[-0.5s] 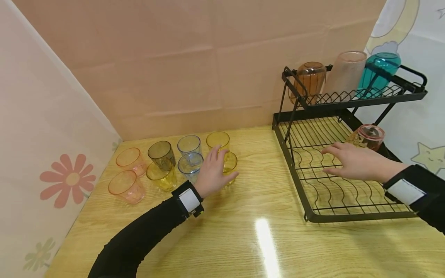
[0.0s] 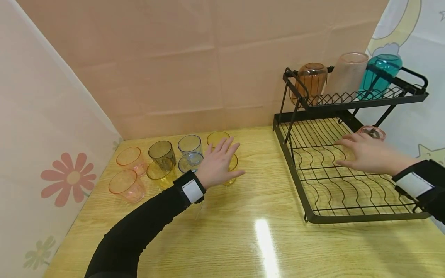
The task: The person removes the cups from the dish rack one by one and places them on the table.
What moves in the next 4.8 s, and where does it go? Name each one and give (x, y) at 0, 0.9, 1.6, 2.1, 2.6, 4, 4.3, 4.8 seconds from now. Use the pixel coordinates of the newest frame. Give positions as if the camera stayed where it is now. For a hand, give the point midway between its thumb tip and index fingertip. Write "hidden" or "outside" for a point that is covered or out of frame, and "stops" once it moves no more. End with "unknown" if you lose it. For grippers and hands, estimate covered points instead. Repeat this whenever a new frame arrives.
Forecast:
clear pink cup: (367, 139) (367, 139) (362, 144) (362, 143) (361, 140) (299, 158) (277, 154) (251, 142)
left hand: (246, 158) (282, 165) (300, 167) (309, 167) unknown
right hand: (342, 153) (355, 134) (360, 131) (364, 135) (367, 125) (307, 138) (289, 135) (268, 127)

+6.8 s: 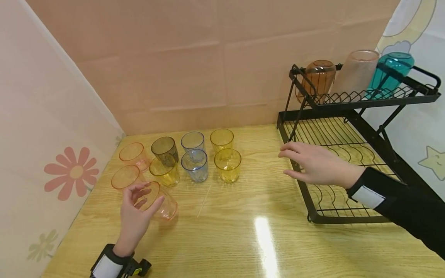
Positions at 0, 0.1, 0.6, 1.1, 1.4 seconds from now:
clear pink cup: (159, 202) (149, 204) (129, 210) (126, 206) (125, 205)
left hand: (154, 194) (148, 196) (127, 201) (124, 200) (125, 196)
right hand: (286, 166) (289, 165) (295, 159) (306, 142) (307, 137)

